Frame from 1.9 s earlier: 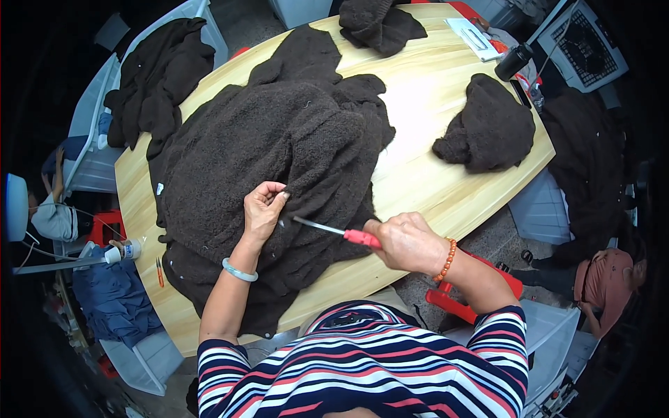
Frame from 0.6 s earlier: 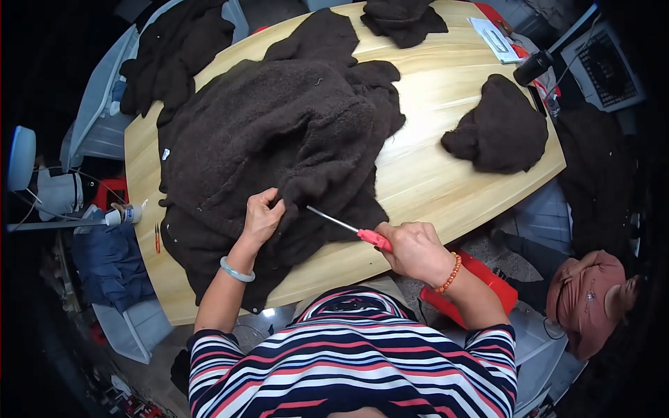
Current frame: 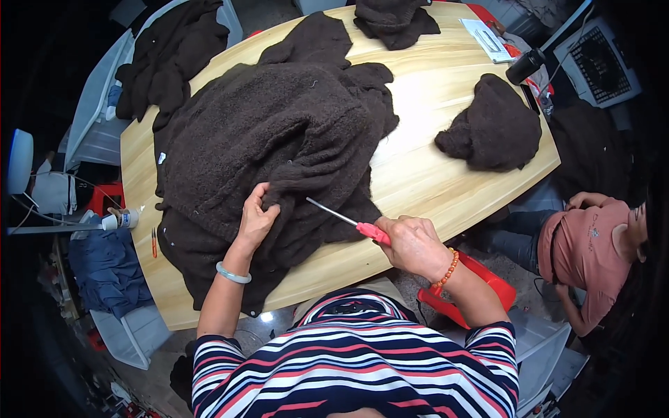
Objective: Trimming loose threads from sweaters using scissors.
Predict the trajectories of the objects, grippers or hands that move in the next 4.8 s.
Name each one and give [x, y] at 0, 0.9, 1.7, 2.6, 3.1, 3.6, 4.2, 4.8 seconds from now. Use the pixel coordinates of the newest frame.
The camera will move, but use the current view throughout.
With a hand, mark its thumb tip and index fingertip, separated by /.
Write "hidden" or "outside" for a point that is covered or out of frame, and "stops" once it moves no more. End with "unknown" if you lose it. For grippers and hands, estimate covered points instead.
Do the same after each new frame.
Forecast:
red-handled scissors: [361, 227] [380, 223] [369, 240] [348, 237] [350, 221] [351, 218] [333, 169] [353, 245]
left hand: [280, 206]/[283, 187] [294, 215]/[298, 192] [297, 201]/[301, 199] [291, 198]/[294, 198] [290, 196]/[294, 196] [289, 193]/[295, 192] [297, 225]/[303, 218] [285, 213]/[290, 215]
right hand: [383, 239]/[385, 232] [397, 236]/[398, 228] [390, 252]/[394, 245] [377, 246]/[377, 244] [370, 235]/[371, 227] [367, 233]/[364, 217] [346, 188]/[346, 175] [372, 256]/[373, 241]

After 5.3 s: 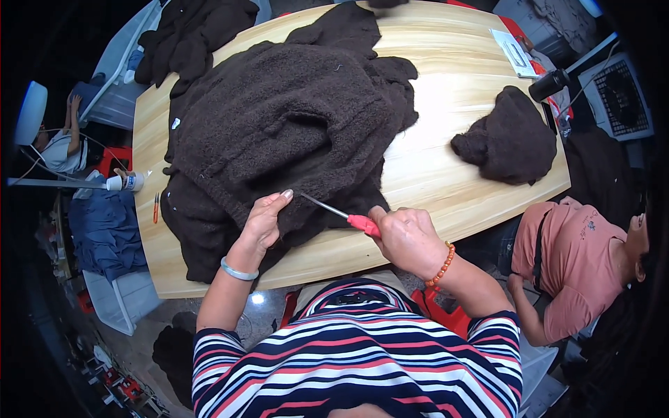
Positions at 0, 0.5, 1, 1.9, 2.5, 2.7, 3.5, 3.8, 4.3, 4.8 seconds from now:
red-handled scissors: [351, 218] [328, 179] [349, 164] [330, 243] [339, 225] [355, 220] [332, 226] [372, 224] [406, 240] [363, 224]
dark brown knit sweater: [287, 131] [288, 128] [280, 131] [279, 137] [280, 135] [280, 133] [277, 135] [282, 136] [282, 141] [272, 118]
left hand: [290, 194]/[296, 195] [318, 194]/[327, 196] [279, 191]/[288, 193] [267, 187]/[273, 183] [264, 192]/[271, 186] [276, 222]/[271, 196] [255, 204]/[262, 198] [311, 217]/[297, 179] [321, 193]/[315, 192] [194, 172]/[191, 162]
right hand: [375, 233]/[380, 229] [340, 201]/[336, 181] [358, 180]/[362, 171] [353, 249]/[362, 243] [360, 238]/[366, 229] [371, 236]/[376, 228] [355, 240]/[361, 232] [384, 240]/[389, 231] [412, 259]/[420, 249] [374, 239]/[379, 229]

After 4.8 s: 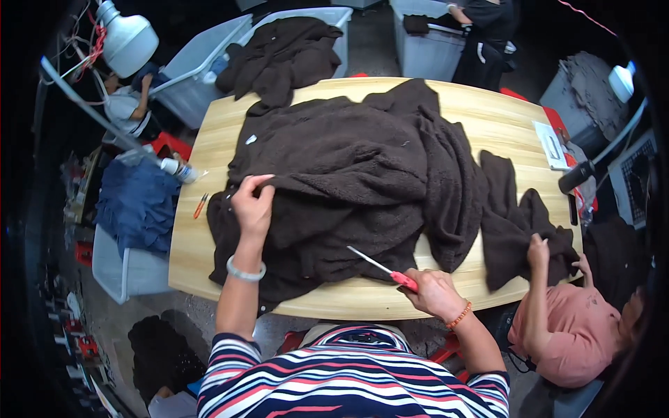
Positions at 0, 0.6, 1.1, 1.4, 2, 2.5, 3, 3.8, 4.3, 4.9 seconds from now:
red-handled scissors: [395, 275] [450, 283] [485, 286] [501, 287] [471, 244] [401, 239] [365, 237] [366, 238] [359, 227] [354, 219]
dark brown knit sweater: [340, 167] [303, 240] [536, 198] [509, 218] stops
dark brown knit sweater: [455, 190] [455, 190] [455, 190] [455, 190] [398, 179] [363, 185] stops
left hand: [266, 187]/[266, 178] [290, 171]/[278, 128] [495, 212]/[507, 196] [426, 254]/[447, 241] [271, 256]/[290, 250] [333, 206]/[323, 190] [330, 205]/[326, 199] [324, 206]/[313, 191] [320, 191]/[318, 188] [314, 193]/[316, 191]
right hand: [401, 290]/[408, 282] [367, 265]/[380, 257] [544, 231]/[555, 226] [494, 296]/[505, 284] [468, 261]/[476, 237] [410, 256]/[409, 228] [375, 252]/[379, 239] [375, 255]/[378, 245] [370, 243]/[374, 237] [363, 239]/[372, 236]

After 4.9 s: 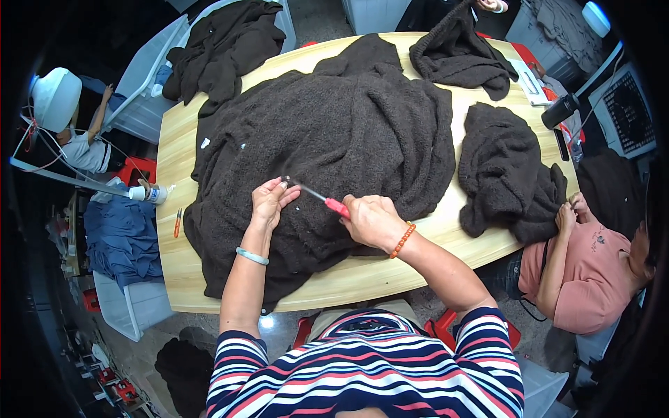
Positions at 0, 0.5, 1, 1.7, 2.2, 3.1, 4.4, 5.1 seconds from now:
red-handled scissors: [328, 202] [346, 216] [326, 216] [356, 222] [352, 248] hidden [389, 283] [428, 222]
dark brown knit sweater: [329, 162] [331, 163] [330, 163] [333, 167] [338, 173] [395, 149] [402, 155] [305, 151]
left hand: [283, 181]/[284, 178] [288, 199]/[288, 200] [281, 198]/[282, 196] [294, 215]/[296, 219] [295, 219]/[296, 222] [302, 231]/[286, 222] [313, 213]/[308, 224] [100, 206]/[101, 202]
right hand: [343, 220]/[352, 215] [361, 232]/[366, 222] [344, 229]/[349, 220] [367, 237]/[374, 228] [369, 258]/[376, 253] [347, 268]/[356, 268] [406, 294]/[405, 291] [425, 239]/[430, 228]

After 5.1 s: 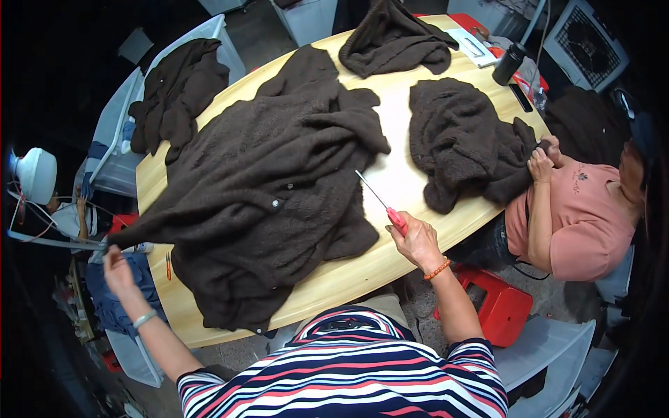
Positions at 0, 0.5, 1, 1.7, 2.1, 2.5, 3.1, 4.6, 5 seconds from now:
red-handled scissors: [391, 212] [389, 206] [416, 207] [374, 183] [367, 181] [371, 185] [349, 196] [340, 231] [339, 231]
dark brown knit sweater: [272, 172] [284, 157] [303, 152] [300, 156] [300, 158] [299, 154] [297, 157] [294, 171] [292, 166]
left hand: [106, 253]/[107, 250] [326, 190]/[320, 146] [242, 101]/[230, 94] [328, 165]/[330, 155] [328, 162]/[327, 157] [311, 179]/[312, 170] [303, 172]/[303, 169] [287, 212]/[284, 205] [291, 202]/[287, 196]
right hand: [391, 229]/[395, 217] [389, 222]/[393, 210] [413, 220]/[417, 208] [383, 198]/[387, 189] [381, 194]/[388, 193] [382, 197]/[388, 194] [363, 206]/[371, 203] [358, 240]/[362, 232] [354, 242]/[359, 235]

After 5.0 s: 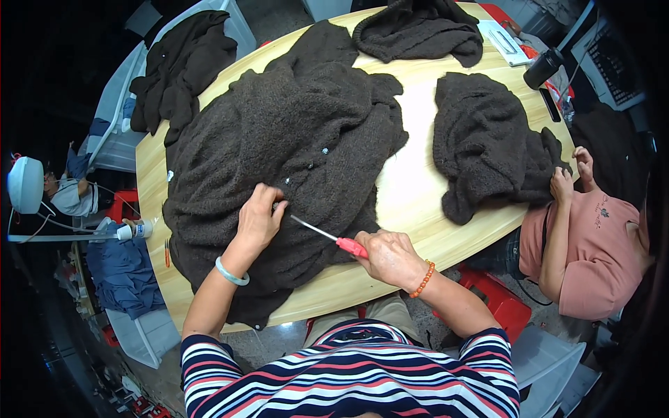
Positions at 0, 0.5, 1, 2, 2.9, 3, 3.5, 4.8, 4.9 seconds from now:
red-handled scissors: [341, 241] [368, 217] [375, 207] [374, 195] [371, 219] [369, 221] [362, 238] hidden hidden
dark brown knit sweater: [287, 162] [291, 157] [291, 152] [295, 153] [293, 158] [293, 158] [284, 163] [446, 84] [523, 97]
left hand: [285, 204]/[281, 197] [314, 172]/[312, 157] [305, 167]/[311, 152] [327, 168]/[325, 160] [311, 177]/[311, 172] [310, 177]/[309, 174] [294, 204]/[293, 197] [496, 224]/[520, 212] [545, 189]/[549, 179]
right hand: [357, 255]/[363, 246] [379, 237]/[390, 232] [388, 226]/[398, 222] [389, 212]/[398, 212] [385, 234]/[395, 229] [383, 236]/[393, 231] [379, 250]/[388, 247] [505, 111]/[513, 100] [560, 112]/[572, 97]

